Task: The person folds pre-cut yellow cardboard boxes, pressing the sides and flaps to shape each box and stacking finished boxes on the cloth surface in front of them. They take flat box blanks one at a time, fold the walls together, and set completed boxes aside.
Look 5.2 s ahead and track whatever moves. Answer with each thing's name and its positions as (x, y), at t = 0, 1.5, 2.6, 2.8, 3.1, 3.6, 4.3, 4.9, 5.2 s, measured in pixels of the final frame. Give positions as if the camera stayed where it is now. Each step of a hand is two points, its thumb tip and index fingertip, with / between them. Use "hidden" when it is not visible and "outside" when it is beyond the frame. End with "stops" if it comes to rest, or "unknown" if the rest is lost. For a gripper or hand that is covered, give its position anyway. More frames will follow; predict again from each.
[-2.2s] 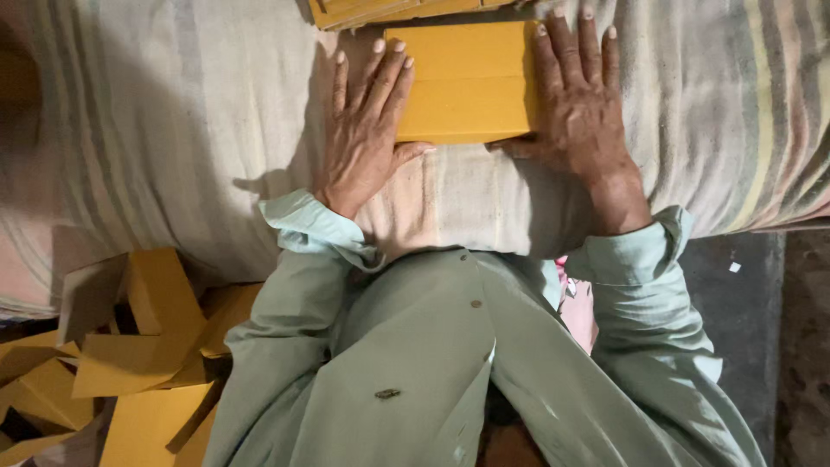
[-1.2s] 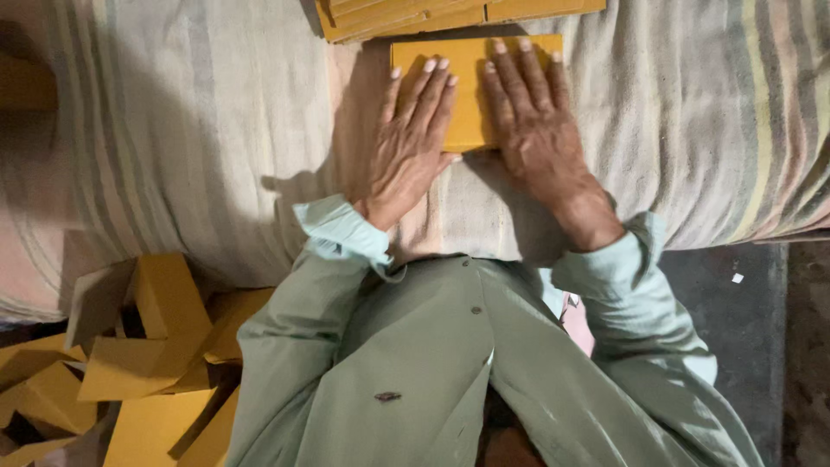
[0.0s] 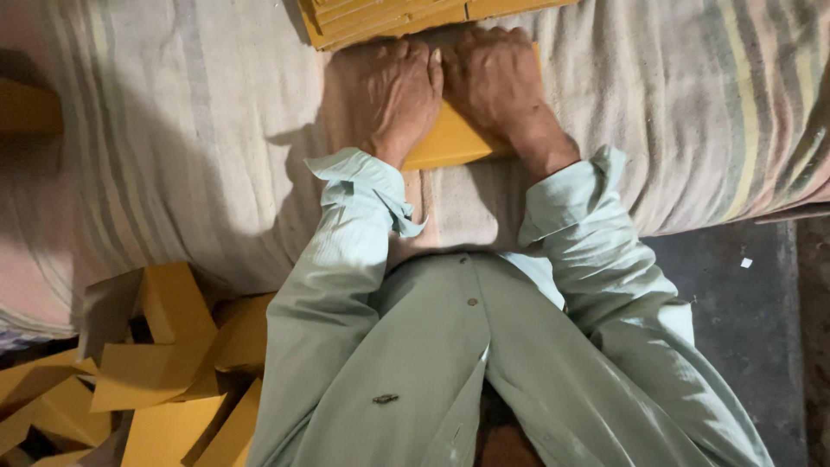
left hand: (439, 49)/(426, 54) (451, 49)/(441, 42) (432, 172)/(416, 98) (437, 171)/(425, 98) (436, 171)/(427, 100) (444, 105)/(433, 56) (401, 86)/(373, 48) (392, 81)/(362, 46) (445, 82)/(422, 37)
right hand: (446, 55)/(465, 54) (448, 67)/(448, 39) (482, 170)/(483, 76) (481, 164)/(508, 72) (464, 169)/(471, 83) (452, 111)/(461, 60) (501, 68)/(524, 16) (525, 58)/(555, 7) (455, 77)/(478, 22)

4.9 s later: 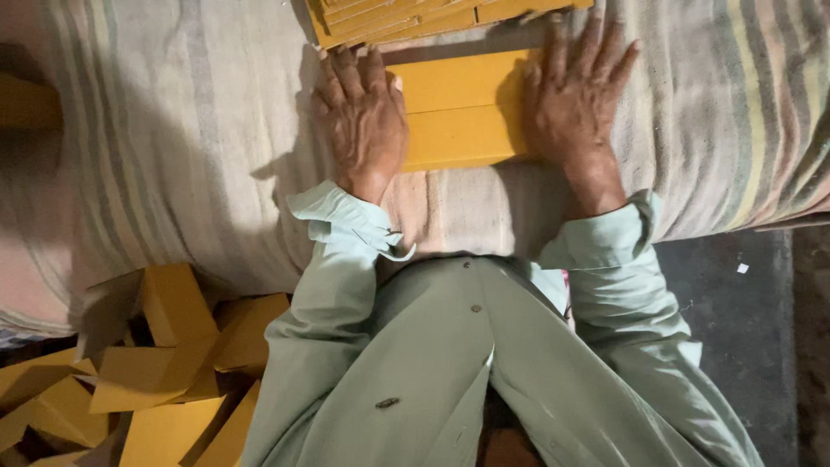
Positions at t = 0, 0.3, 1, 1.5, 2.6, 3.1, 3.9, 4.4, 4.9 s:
left hand: (397, 82)/(367, 45) (450, 84)/(427, 38) (399, 87)/(372, 49) (402, 88)/(375, 50) (420, 49)/(400, 45) (422, 71)/(403, 65) (429, 108)/(410, 56) (433, 88)/(417, 43) (439, 108)/(429, 55)
right hand: (531, 62)/(563, 10) (460, 79)/(484, 24) (524, 63)/(556, 11) (515, 66)/(542, 11) (490, 44)/(510, 45) (510, 52)/(529, 34) (482, 92)/(500, 38) (472, 83)/(493, 30) (483, 100)/(495, 46)

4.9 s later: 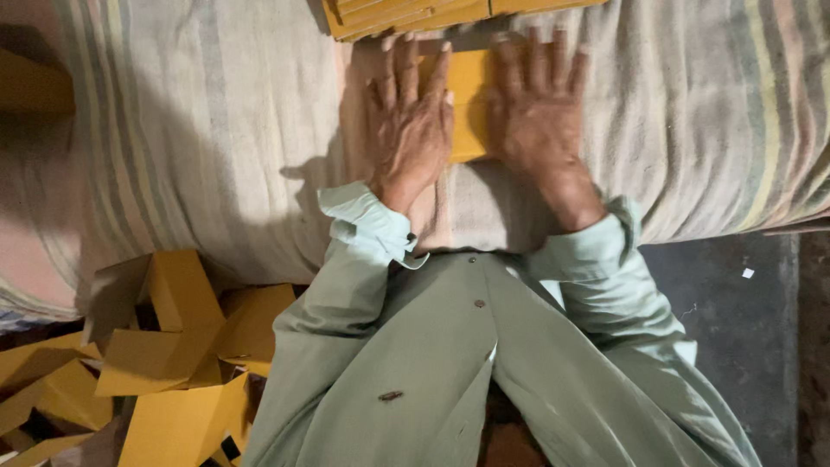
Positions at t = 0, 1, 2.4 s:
yellow cardboard box: (477, 105) (492, 103) outside
left hand: (448, 103)/(440, 49) (442, 159)/(457, 106) outside
right hand: (493, 96)/(507, 41) (565, 114)/(571, 75) unknown

